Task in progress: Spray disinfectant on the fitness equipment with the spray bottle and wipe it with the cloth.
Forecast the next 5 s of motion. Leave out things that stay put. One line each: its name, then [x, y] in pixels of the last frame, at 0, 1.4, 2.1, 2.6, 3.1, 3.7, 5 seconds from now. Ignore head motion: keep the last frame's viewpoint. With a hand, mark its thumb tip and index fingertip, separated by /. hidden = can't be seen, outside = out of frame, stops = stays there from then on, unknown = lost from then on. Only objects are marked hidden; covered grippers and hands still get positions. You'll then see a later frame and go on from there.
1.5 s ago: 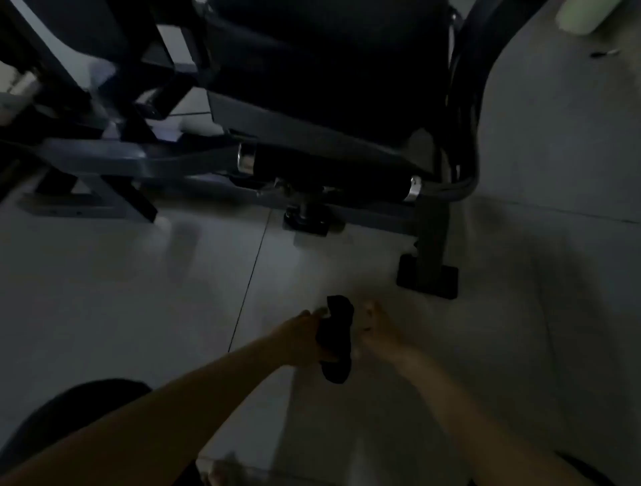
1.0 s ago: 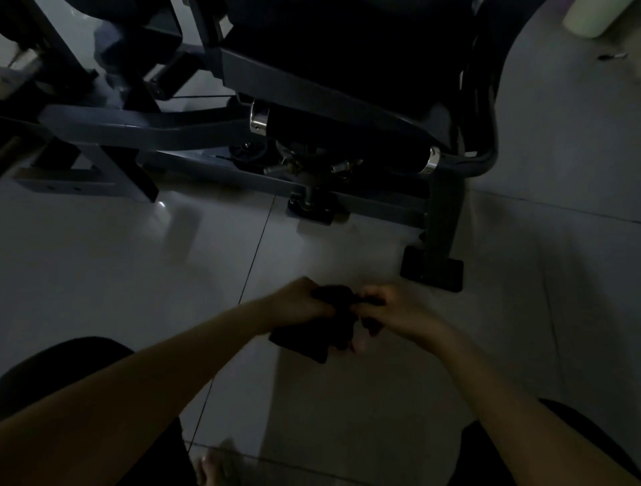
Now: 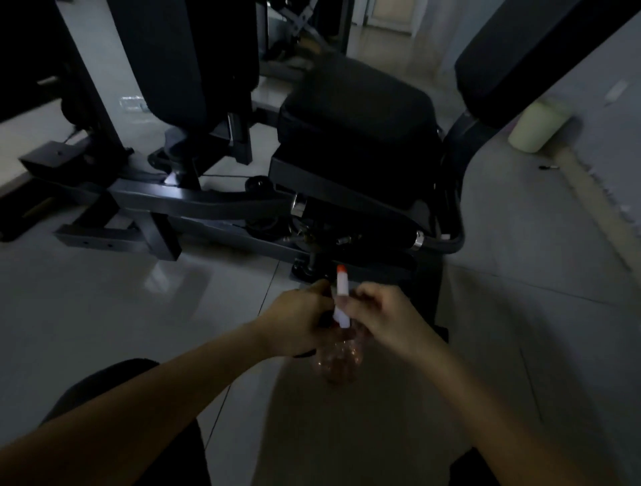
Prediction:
black cloth: [322, 319] [277, 256] [283, 246] [339, 243] [340, 252] [341, 261] [341, 261]
pink spray bottle: [340, 343] [350, 335] [399, 348] [434, 370] [476, 367] [496, 301] [477, 324]
left hand: [350, 332]/[342, 320] [304, 222]/[301, 216] [307, 208]/[297, 204] [347, 242]/[359, 199] [358, 230]/[358, 219] [380, 213]/[371, 213] [384, 218]/[368, 211]
right hand: [333, 302]/[337, 303] [332, 249]/[346, 261] [378, 258]/[381, 267] [405, 275]/[410, 269] [457, 285]/[453, 285] [483, 243]/[476, 249] [485, 287]/[474, 271]

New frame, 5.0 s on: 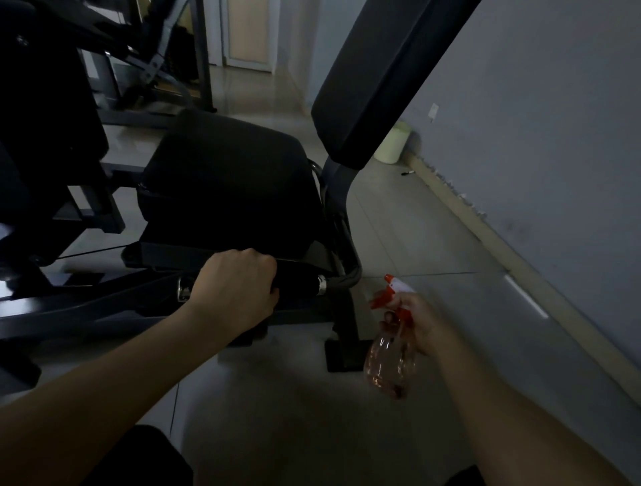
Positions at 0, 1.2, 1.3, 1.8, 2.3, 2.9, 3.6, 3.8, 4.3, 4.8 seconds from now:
black cloth: [250, 334] hidden hidden [244, 306] [184, 359] [142, 353] [96, 380] [89, 379] [126, 365] [158, 370]
pink spray bottle: [392, 343] [392, 324] [396, 320] [413, 337] [351, 325] [238, 403] [142, 428] [138, 423] [169, 427] [254, 435]
left hand: [282, 275]/[265, 271] [269, 274]/[264, 272] [270, 274]/[264, 272] [249, 300]/[241, 284] [188, 312]/[180, 316] [122, 332]/[118, 316] [89, 342]/[87, 328] [85, 342]/[79, 325] [125, 327]/[124, 312] [167, 340]/[169, 344]
right hand: [388, 306]/[377, 292] [356, 261]/[360, 273] [358, 260]/[362, 260] [355, 297]/[345, 281] [284, 284]/[284, 284] [199, 350]/[207, 361] [72, 354]/[147, 334] [83, 344]/[152, 337] [124, 381]/[174, 359] [234, 386]/[257, 375]

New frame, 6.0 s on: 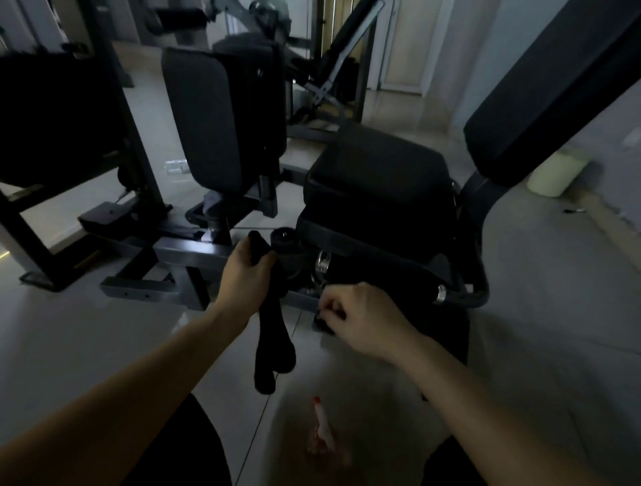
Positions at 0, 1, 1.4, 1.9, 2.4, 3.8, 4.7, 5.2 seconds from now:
black cloth: [272, 326] [294, 324] [354, 304] [334, 292] [329, 294] [338, 329] [349, 309] [316, 328]
left hand: [273, 251]/[276, 247] [329, 247]/[323, 256] [330, 256]/[341, 247] [349, 257]/[342, 248] [331, 236]/[340, 249] [337, 258]/[333, 244] [345, 266]/[347, 254] [340, 251]/[343, 263]
right hand: [324, 308]/[322, 304] [354, 274]/[359, 257] [359, 269]/[360, 257] [354, 273]/[365, 265] [355, 271]/[359, 257] [355, 274]/[361, 262] stops

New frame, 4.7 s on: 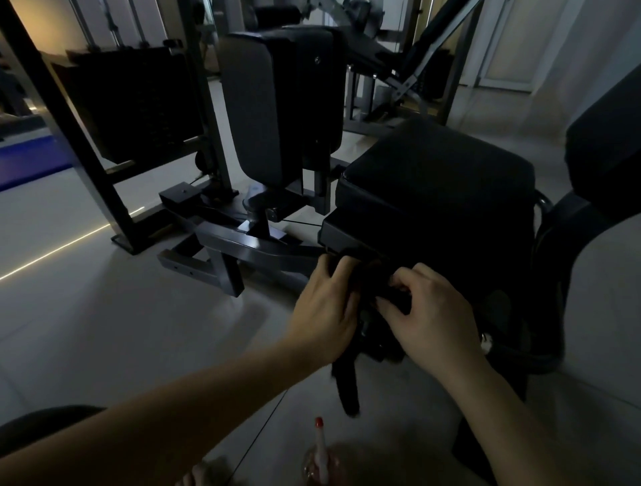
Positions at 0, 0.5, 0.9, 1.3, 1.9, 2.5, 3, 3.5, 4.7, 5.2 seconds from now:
black cloth: [356, 336] [321, 346] [351, 317] [308, 318] [308, 338] [317, 333] [349, 334] [343, 306] [346, 333] [334, 362]
left hand: [360, 284]/[368, 269] [365, 263]/[367, 278] [327, 256]/[352, 265] [363, 256]/[356, 265] [379, 273]/[370, 279] [360, 260]/[353, 276] [361, 268]/[359, 268] [354, 254]/[345, 267] [340, 251]/[349, 269] [367, 271]/[358, 268]

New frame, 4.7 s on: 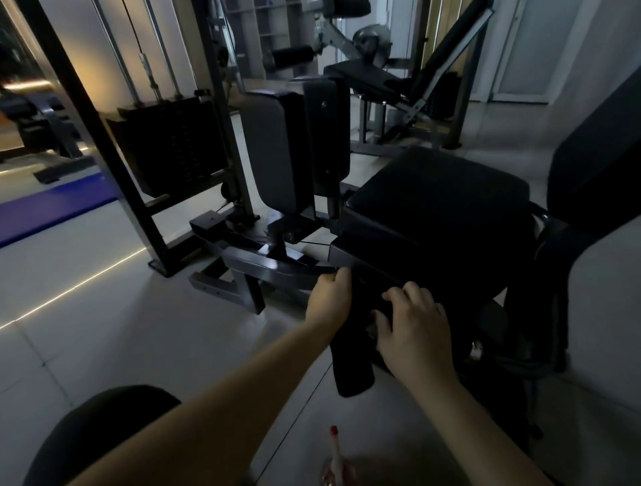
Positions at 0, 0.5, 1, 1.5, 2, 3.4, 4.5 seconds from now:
black cloth: [353, 343] [341, 368] [342, 327] [314, 359] [366, 326] [355, 353] [399, 336]
left hand: [345, 270]/[354, 286] [368, 287]/[361, 284] [352, 274]/[353, 286] [312, 288]/[312, 290] [387, 248]/[354, 224] [383, 329]/[379, 317] [399, 318]/[395, 302]
right hand: [376, 311]/[384, 299] [381, 317]/[385, 301] [361, 349]/[359, 338] [314, 353]/[329, 369] [384, 329]/[379, 323] [405, 323]/[409, 298] [406, 322]/[412, 303]

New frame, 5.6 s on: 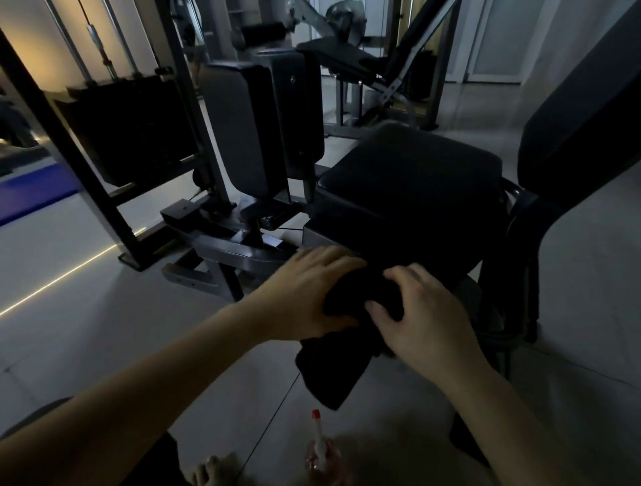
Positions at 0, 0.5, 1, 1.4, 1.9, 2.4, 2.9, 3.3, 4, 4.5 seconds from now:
black cloth: [346, 336] [326, 316] [346, 309] [356, 301] [379, 341] [390, 344] [373, 305] [359, 325] [369, 344] [368, 340]
left hand: [357, 313]/[363, 264] [306, 251]/[314, 263] [323, 261]/[324, 266] [320, 259]/[323, 265] [320, 257]/[327, 270] [320, 257]/[326, 268] [321, 257]/[326, 271] [324, 256]/[329, 263] [323, 255]/[326, 271] [323, 255]/[322, 274]
right hand: [366, 300]/[378, 265] [325, 245]/[335, 272] [344, 246]/[339, 250] [366, 314]/[372, 274] [358, 255]/[374, 293] [347, 310]/[376, 298] [365, 311]/[390, 288] [361, 319]/[360, 314] [396, 335]/[387, 325] [394, 335]/[387, 321]

